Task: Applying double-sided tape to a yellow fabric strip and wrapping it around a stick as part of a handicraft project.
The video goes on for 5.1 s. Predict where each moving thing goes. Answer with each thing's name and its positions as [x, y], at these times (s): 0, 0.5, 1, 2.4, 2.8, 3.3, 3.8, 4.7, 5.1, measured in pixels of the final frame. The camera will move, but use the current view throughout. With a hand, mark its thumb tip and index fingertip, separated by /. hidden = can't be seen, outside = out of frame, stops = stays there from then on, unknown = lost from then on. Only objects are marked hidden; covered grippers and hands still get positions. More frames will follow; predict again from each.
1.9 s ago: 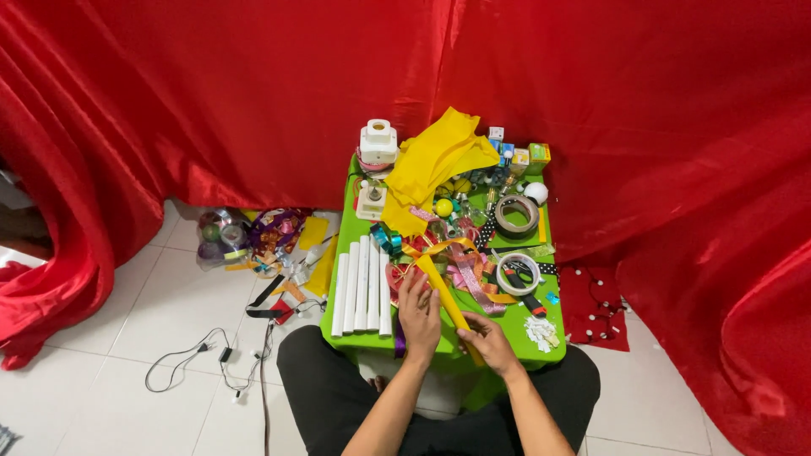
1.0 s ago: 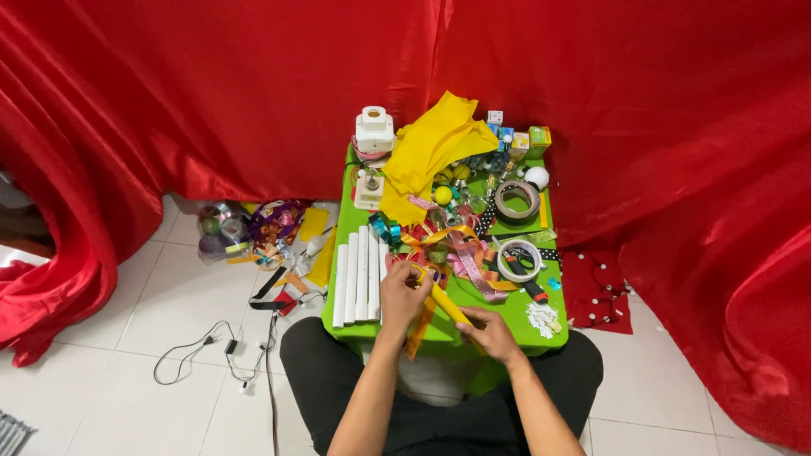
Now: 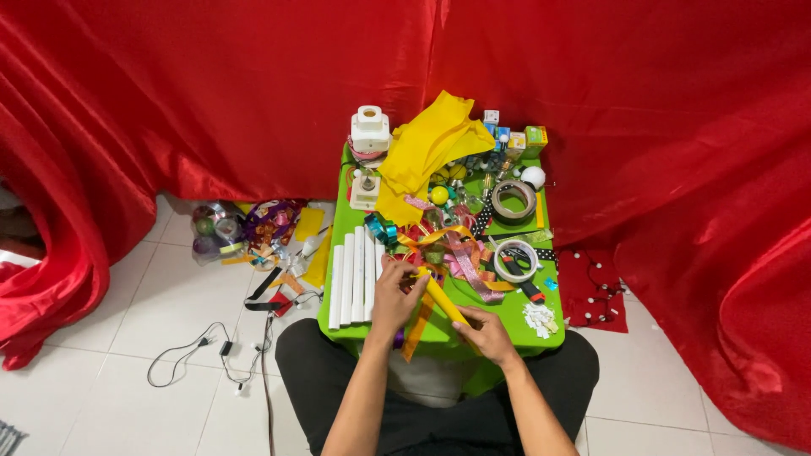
left hand: [429, 278]/[418, 275] [437, 285]/[427, 273] [436, 282]/[424, 271] [431, 286]/[421, 295] [417, 291]/[415, 301] [409, 303]/[407, 300] [416, 304]/[412, 300] [414, 303]/[406, 291] [382, 322]/[386, 318]
right hand: [456, 326]/[453, 308] [460, 323]/[457, 306] [461, 322]/[457, 306] [462, 325]/[457, 310] [462, 327]/[455, 314] [458, 332]/[450, 320] [459, 329]/[449, 318] [458, 336]/[454, 323] [475, 322]/[472, 308]

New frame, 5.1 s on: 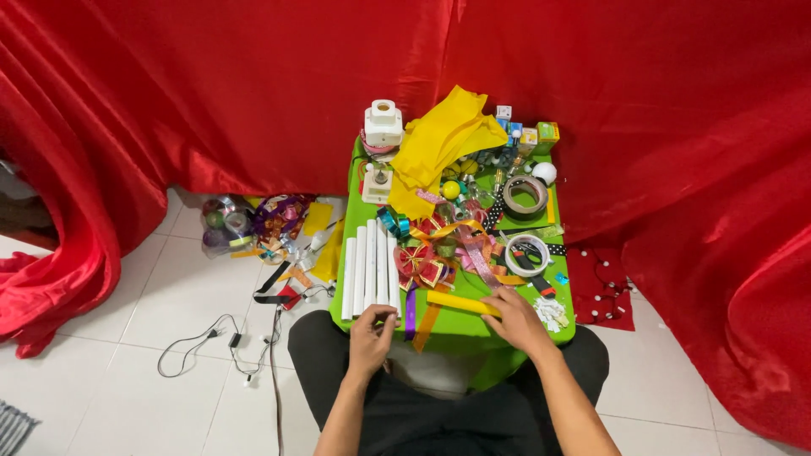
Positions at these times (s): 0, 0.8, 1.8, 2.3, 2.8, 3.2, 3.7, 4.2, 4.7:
yellow fabric-wrapped stick: [466, 304] [480, 306] [480, 306] [480, 306] [480, 306] [480, 306] [480, 306] [475, 302] [507, 273]
red and gold sheer ribbon: [471, 246] [471, 246] [471, 246] [471, 246] [447, 272] [451, 287] [432, 320] [421, 317] [414, 313]
left hand: [394, 316]/[397, 312] [431, 321]/[435, 315] [396, 311]/[389, 299] [398, 306]/[400, 303] [426, 325]/[428, 308] [433, 329]/[438, 323] [407, 333]/[411, 328] [386, 318]/[389, 310] [404, 281]/[407, 282]
right hand: [485, 317]/[482, 303] [519, 296]/[517, 280] [450, 313]/[445, 308] [417, 279]/[408, 269] [442, 316]/[440, 309] [445, 334]/[441, 319] [450, 322]/[448, 310] [478, 315]/[479, 289] [512, 297]/[519, 280]

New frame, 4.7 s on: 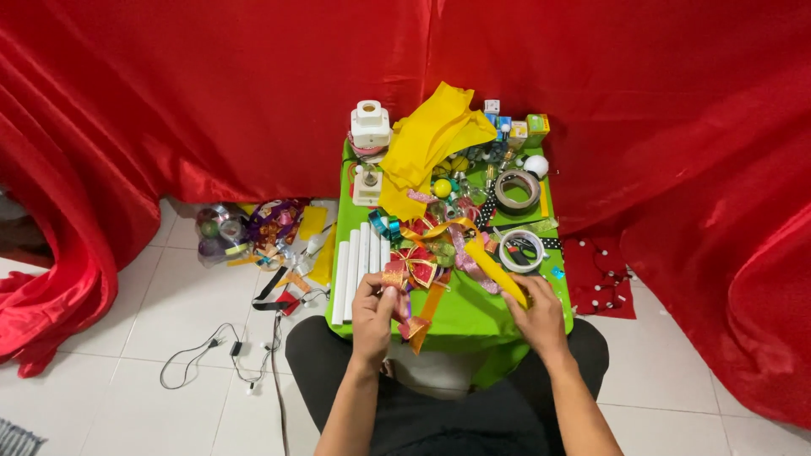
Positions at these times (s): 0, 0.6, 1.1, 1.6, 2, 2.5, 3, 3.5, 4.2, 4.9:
yellow fabric-wrapped stick: [497, 272] [479, 319] [496, 334] [446, 352] [434, 357] [418, 356] [427, 350] [422, 355] [432, 360] [435, 364]
red and gold sheer ribbon: [405, 317] [409, 340] [418, 336] [463, 316] [452, 326] [472, 338] [490, 319] [479, 321] [466, 336] [447, 324]
left hand: [391, 287]/[395, 287] [392, 303]/[394, 301] [412, 312]/[415, 293] [466, 344]/[474, 324] [444, 346]/[456, 322] [428, 333]/[441, 320] [418, 322]/[426, 294] [446, 341]/[436, 315] [443, 335]/[434, 306] [432, 329]/[452, 314]
right hand: [505, 295]/[512, 277] [487, 348]/[494, 299] [493, 344]/[481, 328] [457, 366]/[459, 357] [474, 343]/[475, 322] [491, 322]/[488, 311] [496, 319]/[486, 297] [486, 329]/[475, 324] [478, 337]/[465, 334] [452, 331]/[449, 333]

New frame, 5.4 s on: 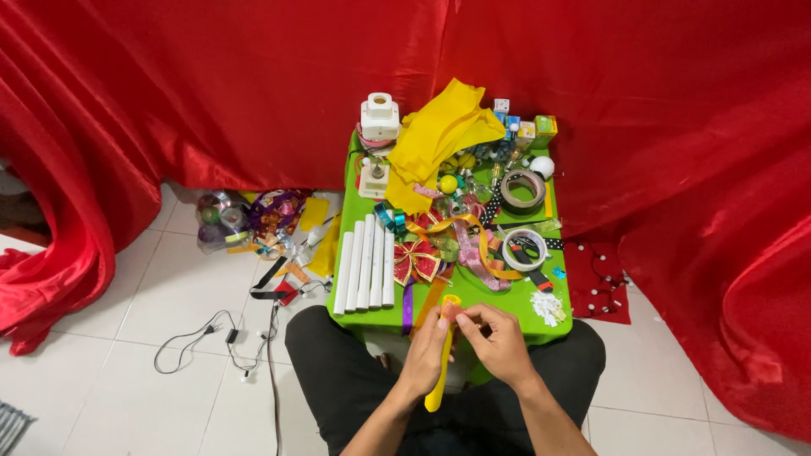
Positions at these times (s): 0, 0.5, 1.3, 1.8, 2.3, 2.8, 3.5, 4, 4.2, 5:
red and gold sheer ribbon: [452, 315] [454, 315] [452, 316] [449, 317] [452, 321] [457, 331] [463, 334] [457, 330] [454, 326] [463, 323]
left hand: [443, 321]/[457, 310] [443, 321]/[455, 307] [442, 317]/[458, 320] [439, 318]/[455, 321] [441, 321]/[454, 326] [452, 333]/[460, 335] [453, 333]/[466, 324] [441, 325]/[457, 337] [428, 319]/[448, 327] [455, 341]/[457, 325]

